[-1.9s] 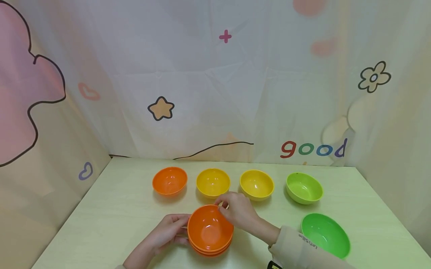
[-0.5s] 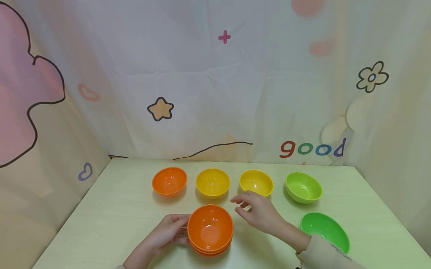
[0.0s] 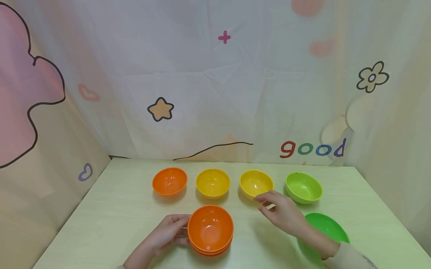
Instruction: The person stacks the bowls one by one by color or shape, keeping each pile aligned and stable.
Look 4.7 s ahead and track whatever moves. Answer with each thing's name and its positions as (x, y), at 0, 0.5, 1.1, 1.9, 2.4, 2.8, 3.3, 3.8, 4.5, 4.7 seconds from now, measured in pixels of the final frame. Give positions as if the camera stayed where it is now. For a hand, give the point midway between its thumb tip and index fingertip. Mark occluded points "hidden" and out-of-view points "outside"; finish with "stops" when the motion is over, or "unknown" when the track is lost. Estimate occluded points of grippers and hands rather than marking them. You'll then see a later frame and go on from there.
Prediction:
right hand: (255, 201) (277, 202) (301, 202) (326, 208) (328, 212) (326, 214) (326, 216) (325, 217) (325, 216) (322, 215)

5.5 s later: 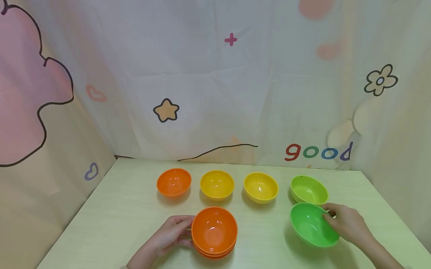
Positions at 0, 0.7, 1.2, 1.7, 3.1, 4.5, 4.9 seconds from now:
green plastic bowl: (315, 226) (294, 215) (276, 212) (263, 208) (220, 216) (217, 225) (217, 226)
right hand: (316, 209) (297, 199) (281, 194) (268, 189) (227, 193) (224, 200) (223, 200)

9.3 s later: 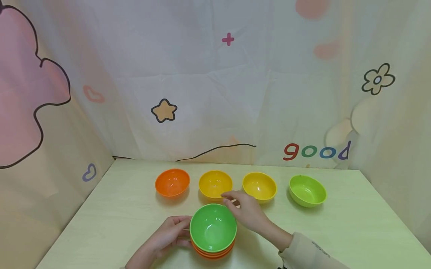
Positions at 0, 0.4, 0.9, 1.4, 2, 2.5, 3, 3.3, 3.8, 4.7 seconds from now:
right hand: (223, 194) (226, 195) (228, 201) (229, 207) (228, 211) stops

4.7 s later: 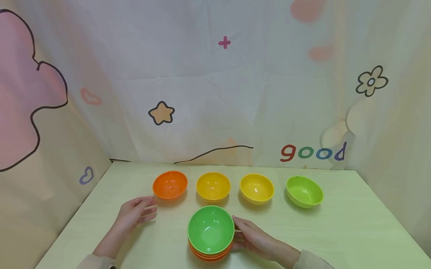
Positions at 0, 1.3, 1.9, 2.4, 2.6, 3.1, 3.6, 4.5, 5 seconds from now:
left hand: (157, 193) (158, 175) (163, 178) (163, 179) stops

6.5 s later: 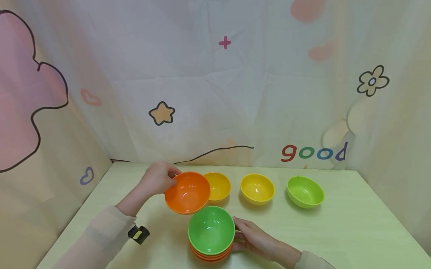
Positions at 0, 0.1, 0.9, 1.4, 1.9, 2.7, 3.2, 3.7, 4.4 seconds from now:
orange plastic bowl: (187, 193) (190, 195) (206, 214) (210, 222) (211, 225) stops
left hand: (182, 177) (184, 178) (201, 191) (204, 199) (205, 203) stops

